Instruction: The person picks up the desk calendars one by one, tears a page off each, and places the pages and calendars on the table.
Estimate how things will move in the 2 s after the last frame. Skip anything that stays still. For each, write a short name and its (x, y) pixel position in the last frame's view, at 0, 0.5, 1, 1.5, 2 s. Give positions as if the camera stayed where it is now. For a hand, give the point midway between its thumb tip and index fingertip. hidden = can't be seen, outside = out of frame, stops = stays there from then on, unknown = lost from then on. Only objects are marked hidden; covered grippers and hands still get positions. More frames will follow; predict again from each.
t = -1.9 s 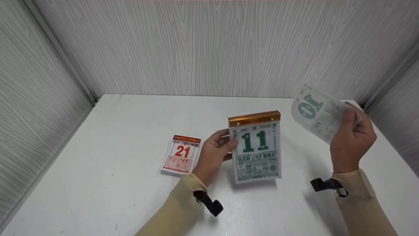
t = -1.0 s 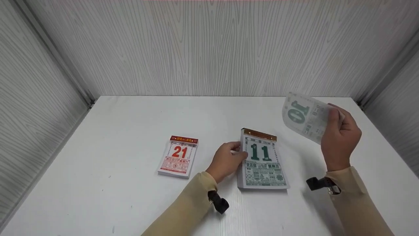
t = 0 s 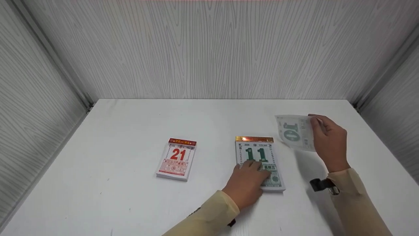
large green tear-off calendar: (259, 163) (258, 154) stops
green calendar page numbered 10: (302, 132) (312, 123) (298, 150) (296, 153) (298, 156)
left hand: (263, 177) (261, 169) (261, 170) (262, 169) (266, 170)
right hand: (307, 113) (315, 111) (283, 154) stops

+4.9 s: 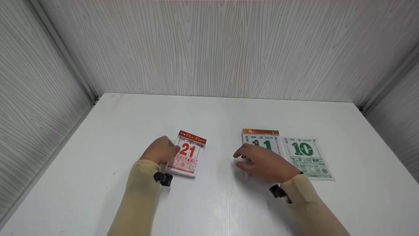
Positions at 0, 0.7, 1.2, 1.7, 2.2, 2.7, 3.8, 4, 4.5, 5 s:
small red tear-off calendar: (187, 154) (193, 152) (208, 147) (224, 141) (233, 138) (234, 138) (233, 140) stops
red calendar page numbered 21: (186, 156) (192, 154) (207, 149) (224, 144) (233, 141) stops
left hand: (173, 145) (182, 140) (197, 135) (211, 130) (219, 124) (219, 120) (217, 121) stops
right hand: (232, 158) (234, 158) (237, 147) (238, 132) (243, 127) (244, 125) (224, 151) (222, 153) (221, 153) (224, 155)

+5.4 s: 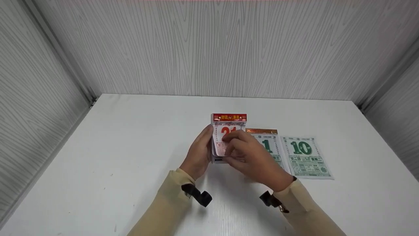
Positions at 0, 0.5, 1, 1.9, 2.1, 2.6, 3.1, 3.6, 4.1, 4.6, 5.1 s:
small red tear-off calendar: (228, 139) (228, 138) (228, 139) (230, 141) (232, 143) (233, 146) (233, 147) (232, 148) (230, 146) (235, 148) (237, 148)
red calendar page numbered 21: (228, 140) (228, 133) (228, 136) (230, 131) (230, 132) (232, 135) (232, 133) (232, 132) (234, 131) (235, 126) (237, 126)
left hand: (212, 121) (212, 125) (219, 124) (220, 121) (220, 120) (222, 125) (221, 123) (223, 123) (221, 122) (224, 123) (225, 125)
right hand: (223, 155) (229, 140) (223, 147) (231, 131) (232, 129) (228, 134) (227, 129) (232, 122) (231, 119) (231, 112) (235, 110)

